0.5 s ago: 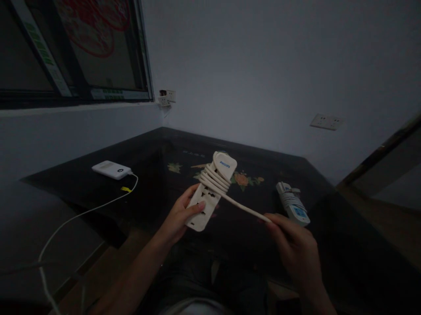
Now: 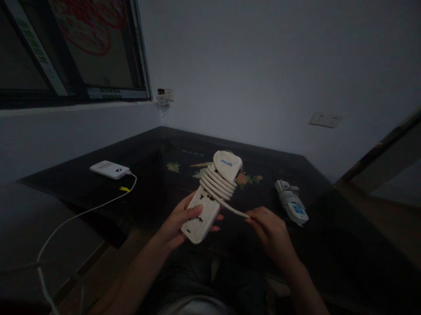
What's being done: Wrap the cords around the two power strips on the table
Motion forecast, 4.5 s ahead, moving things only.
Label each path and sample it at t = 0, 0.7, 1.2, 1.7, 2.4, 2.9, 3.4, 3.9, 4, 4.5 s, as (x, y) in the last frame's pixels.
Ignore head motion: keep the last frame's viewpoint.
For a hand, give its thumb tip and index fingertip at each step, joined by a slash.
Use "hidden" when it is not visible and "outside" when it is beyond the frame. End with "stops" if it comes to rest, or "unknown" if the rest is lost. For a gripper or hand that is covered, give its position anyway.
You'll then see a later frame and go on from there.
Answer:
cream Philips power strip with cord: (213, 194) (243, 255) (230, 218) (233, 201) (232, 194) (227, 193) (227, 196) (227, 204) (223, 208) (233, 198)
left hand: (205, 209)/(211, 194) (220, 268)/(226, 253) (223, 228)/(226, 217) (226, 217)/(225, 193) (213, 212)/(223, 189) (210, 209)/(214, 184) (221, 213)/(219, 192) (220, 220)/(219, 198) (221, 219)/(221, 201) (230, 215)/(222, 192)
right hand: (249, 217)/(243, 218) (227, 216)/(224, 211) (227, 208)/(227, 205) (235, 219)/(224, 217) (240, 223)/(220, 219) (233, 221)/(229, 213) (243, 206)/(231, 200) (230, 195)/(226, 198) (226, 199)/(222, 202) (251, 205)/(235, 201)

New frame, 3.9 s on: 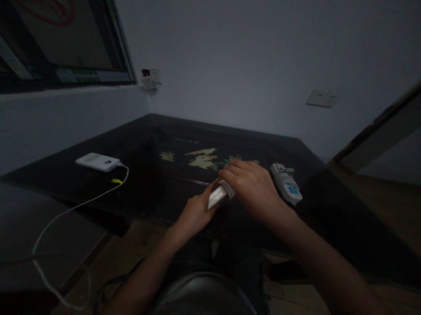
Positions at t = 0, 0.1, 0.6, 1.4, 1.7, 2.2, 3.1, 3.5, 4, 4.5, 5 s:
cream Philips power strip with cord: (223, 189) (219, 193) (229, 182) (222, 194) (216, 202) (209, 197) (214, 200) (212, 202) (212, 210) (212, 204) (210, 198)
left hand: (217, 205)/(215, 184) (218, 204)/(217, 186) (227, 200)/(218, 178) (207, 195)/(220, 189) (209, 198)/(218, 194) (217, 210)/(206, 181) (220, 212)/(212, 190) unknown
right hand: (226, 180)/(221, 183) (221, 184)/(218, 188) (247, 188)/(231, 185) (232, 209)/(218, 206) (233, 218)/(224, 216) (242, 211)/(234, 207) (226, 250)/(229, 225) (242, 207)/(245, 198) (238, 201)/(238, 197) (234, 206)/(231, 197) (229, 202)/(228, 187)

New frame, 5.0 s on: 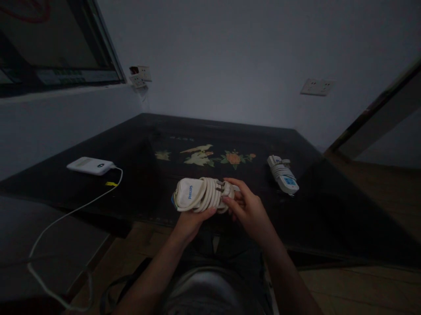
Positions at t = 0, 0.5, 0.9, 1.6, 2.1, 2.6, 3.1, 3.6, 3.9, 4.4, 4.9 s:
cream Philips power strip with cord: (205, 195) (205, 198) (206, 198) (206, 200) (206, 190) (213, 194) (215, 194) (216, 191) (216, 191) (215, 193) (218, 190)
left hand: (216, 207)/(209, 188) (214, 211)/(209, 194) (218, 210)/(205, 182) (219, 211)/(204, 183) (207, 195)/(204, 184) (208, 197)/(211, 188) (218, 204)/(214, 189) (221, 201)/(206, 183) stops
right hand: (224, 198)/(222, 183) (224, 196)/(224, 187) (222, 198)/(224, 184) (223, 195)/(223, 184) (227, 197)/(229, 179) (221, 218)/(228, 192) (223, 216)/(233, 194) (222, 214)/(233, 196) (222, 214)/(234, 196) (218, 216)/(231, 197) (222, 213)/(235, 197)

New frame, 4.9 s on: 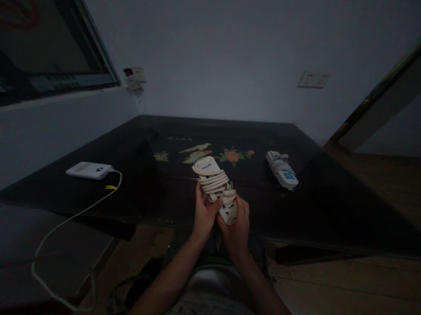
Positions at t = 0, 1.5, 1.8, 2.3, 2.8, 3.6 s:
cream Philips power strip with cord: (216, 188) (261, 171) (261, 168) (264, 166) stops
right hand: (221, 211)/(233, 193) (260, 190)/(266, 174) (259, 187)/(266, 173) (262, 183)/(264, 174) (262, 184)/(266, 175) (265, 183)/(264, 175)

